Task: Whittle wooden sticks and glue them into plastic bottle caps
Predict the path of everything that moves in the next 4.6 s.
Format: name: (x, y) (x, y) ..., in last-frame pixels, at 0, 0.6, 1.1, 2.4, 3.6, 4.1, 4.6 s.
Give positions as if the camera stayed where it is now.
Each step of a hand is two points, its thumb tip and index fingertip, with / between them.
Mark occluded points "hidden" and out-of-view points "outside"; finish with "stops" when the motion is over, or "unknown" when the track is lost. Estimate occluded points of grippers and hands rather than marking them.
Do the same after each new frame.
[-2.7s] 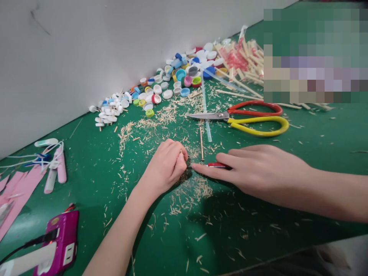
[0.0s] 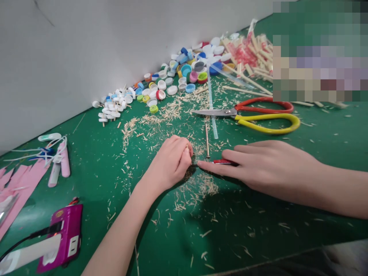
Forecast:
red and black utility knife: (223, 163) (228, 158) (223, 162) (227, 160) (223, 161) (222, 152) (222, 148)
left hand: (187, 148)/(189, 158) (188, 149)/(190, 158) (189, 149)/(190, 158) (193, 152)/(189, 159) (192, 149)/(188, 159) (188, 149)/(181, 160) (182, 148)/(180, 156)
right hand: (239, 160)/(203, 160) (244, 158)/(204, 157) (239, 159)/(203, 160) (241, 160)/(205, 159) (237, 157)/(202, 158) (231, 155)/(198, 155) (231, 149)/(196, 149)

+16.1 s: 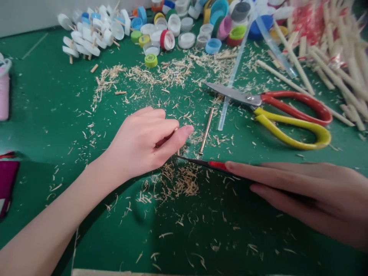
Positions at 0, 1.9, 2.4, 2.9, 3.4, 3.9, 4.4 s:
red and black utility knife: (235, 172) (243, 171) (243, 173) (244, 174) (230, 173) (226, 168) hidden
left hand: (189, 127)/(156, 150) (184, 125)/(156, 148) (185, 127)/(164, 147) (184, 127)/(162, 147) (186, 126)/(156, 147) stops
right hand: (261, 185)/(229, 163) (258, 185)/(230, 161) (269, 191)/(225, 161) (272, 191)/(224, 159) (257, 188)/(217, 162) (255, 184)/(217, 158) unknown

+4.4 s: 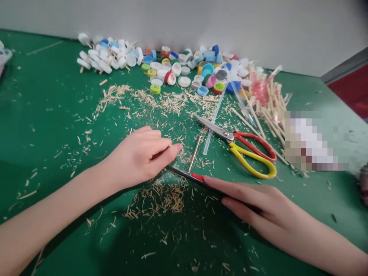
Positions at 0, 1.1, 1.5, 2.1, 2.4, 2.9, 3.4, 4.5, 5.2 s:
red and black utility knife: hidden (210, 189) (208, 189) (209, 188) (208, 187) (209, 188) (209, 187) (211, 188) (216, 185)
short wooden stick: hidden (169, 143) (170, 142) (170, 143) hidden hidden hidden (166, 138) (159, 159)
left hand: (178, 145)/(153, 160) (177, 143)/(146, 159) (178, 144)/(149, 162) (177, 143)/(151, 161) (177, 143)/(151, 161) (176, 142)/(153, 160) (178, 146)/(151, 162) (174, 142)/(153, 159) (161, 139)/(145, 151)

